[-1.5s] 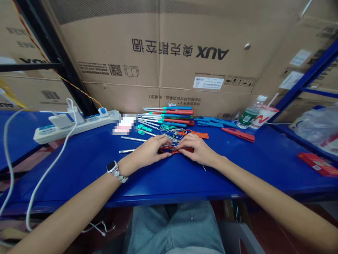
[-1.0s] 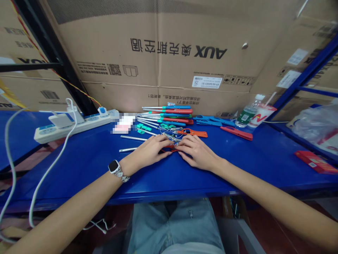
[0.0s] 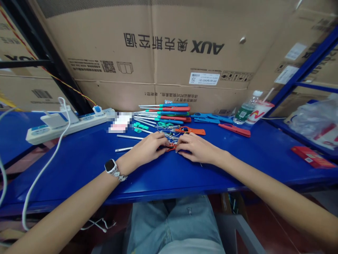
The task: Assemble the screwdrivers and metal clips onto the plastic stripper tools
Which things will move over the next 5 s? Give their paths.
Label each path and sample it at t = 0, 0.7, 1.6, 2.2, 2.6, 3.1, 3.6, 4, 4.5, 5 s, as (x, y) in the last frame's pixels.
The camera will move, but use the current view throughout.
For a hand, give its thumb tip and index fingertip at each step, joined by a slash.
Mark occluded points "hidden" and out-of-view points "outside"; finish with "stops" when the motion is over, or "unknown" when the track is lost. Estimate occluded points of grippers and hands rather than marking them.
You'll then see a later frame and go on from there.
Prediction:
left hand: (168, 148)/(170, 149) (168, 147)/(167, 149) (167, 147)/(166, 149) (166, 145)/(166, 147) (166, 146)/(167, 148) (165, 147)/(166, 150) (169, 147)/(171, 149) (167, 148)/(169, 151) (156, 142)/(159, 138) (148, 147)/(155, 145)
right hand: (179, 153)/(177, 153) (178, 147)/(177, 149) (175, 146)/(173, 148) (176, 146)/(170, 145) (175, 151)/(172, 149) (176, 152)/(173, 150) (179, 149)/(172, 147) (175, 152)/(173, 146) (177, 152)/(173, 142) (171, 142)/(169, 140)

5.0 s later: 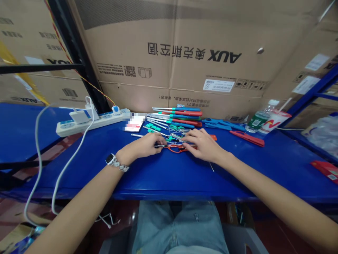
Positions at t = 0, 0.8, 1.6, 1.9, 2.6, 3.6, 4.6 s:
orange lighter body with metal tube: (177, 147) (181, 150) (183, 150) (182, 149) (183, 149) (187, 149) (189, 149)
left hand: (161, 148)/(167, 147) (182, 154)/(176, 148) (179, 151)/(178, 148) (174, 147)/(176, 148) (171, 145)/(179, 145) (183, 148)/(186, 148) (184, 153)/(186, 150)
right hand: (184, 144)/(181, 142) (188, 148)/(184, 148) (190, 150)/(188, 151) (190, 150)/(188, 150) (192, 149)/(189, 151) (193, 148)/(191, 152) (193, 148)/(191, 147)

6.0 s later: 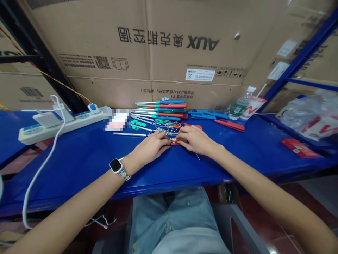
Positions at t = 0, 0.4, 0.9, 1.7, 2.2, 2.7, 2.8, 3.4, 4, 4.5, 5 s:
orange lighter body with metal tube: (173, 143) (172, 143) (172, 143) (173, 142) (173, 140) (168, 141) (168, 141) (168, 141) (167, 142) (162, 141) (163, 141)
left hand: (170, 146)/(171, 146) (169, 146)/(170, 140) (171, 145)/(172, 141) (172, 144)/(169, 142) (171, 144)/(170, 138) (156, 143)/(160, 139) (152, 143)/(158, 141) (153, 139)/(159, 141) (153, 142)/(159, 141) (151, 141)/(160, 141) (152, 140)/(157, 142)
right hand: (177, 142)/(176, 142) (180, 147)/(175, 143) (177, 145)/(175, 144) (177, 145)/(176, 144) (177, 144)/(176, 143) (178, 144)/(175, 142) (179, 144)/(175, 142) (180, 144)/(175, 142) (174, 141)/(170, 137) (164, 140)/(164, 144) (165, 140)/(165, 144)

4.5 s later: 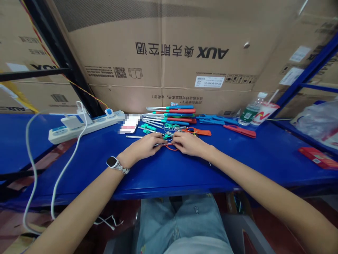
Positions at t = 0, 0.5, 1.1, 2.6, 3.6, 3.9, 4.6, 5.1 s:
right hand: (174, 143)/(174, 147) (174, 144)/(175, 148) (174, 144)/(173, 148) (176, 143)/(173, 144) (177, 143)/(178, 147) (178, 143)/(178, 148) (177, 142)/(176, 145) (202, 132)/(194, 130)

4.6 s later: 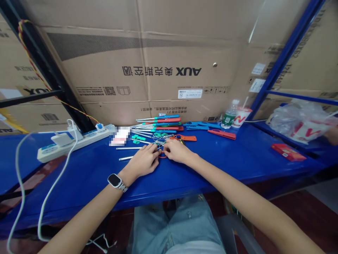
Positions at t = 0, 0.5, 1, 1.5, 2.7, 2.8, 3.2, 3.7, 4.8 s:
orange plastic handle cover: (186, 138) (184, 137) (180, 134) (172, 143) (184, 143) (183, 143) (186, 143) (189, 144) (189, 144)
small green plastic trigger: hidden hidden hidden hidden hidden hidden hidden (153, 140) (162, 151)
left hand: (158, 157)/(160, 154) (164, 142)/(167, 140) (173, 135)/(174, 135) (162, 141)/(164, 142) (153, 146)/(153, 147) (154, 147)/(154, 148) (155, 144)/(154, 146) (151, 141)/(151, 143) (160, 150)/(160, 151)
right hand: (165, 150)/(164, 153) (187, 138)/(180, 137) (183, 137)/(180, 135) (172, 148)/(167, 141) (181, 135)/(185, 133) (181, 134)/(184, 133) (163, 142)/(162, 140) (164, 143)/(161, 143) (169, 149)/(168, 147)

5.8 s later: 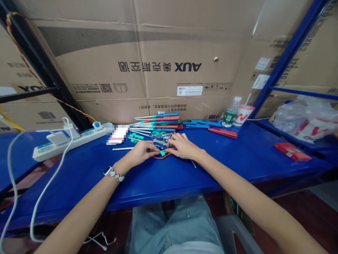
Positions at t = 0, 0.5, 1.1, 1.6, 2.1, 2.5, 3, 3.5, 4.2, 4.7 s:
orange plastic handle cover: (189, 143) (189, 143) (189, 143) (189, 143) (189, 143) (186, 139) (185, 133) (164, 144) (166, 148) (166, 149)
left hand: (161, 152)/(161, 153) (158, 156)/(159, 154) (156, 156)/(156, 159) (156, 155)/(156, 159) (150, 152)/(154, 156) (165, 143)/(169, 144) (180, 135)/(185, 128) (162, 150)/(162, 142) (161, 155)/(161, 148) (161, 158)/(159, 151)
right hand: (165, 151)/(169, 149) (162, 155)/(164, 154) (162, 152)/(161, 153) (162, 152)/(160, 153) (161, 155)/(157, 151) (187, 140)/(188, 137) (190, 138)/(184, 135) (165, 148)/(163, 145) (168, 153)/(166, 148) (167, 154)/(166, 150)

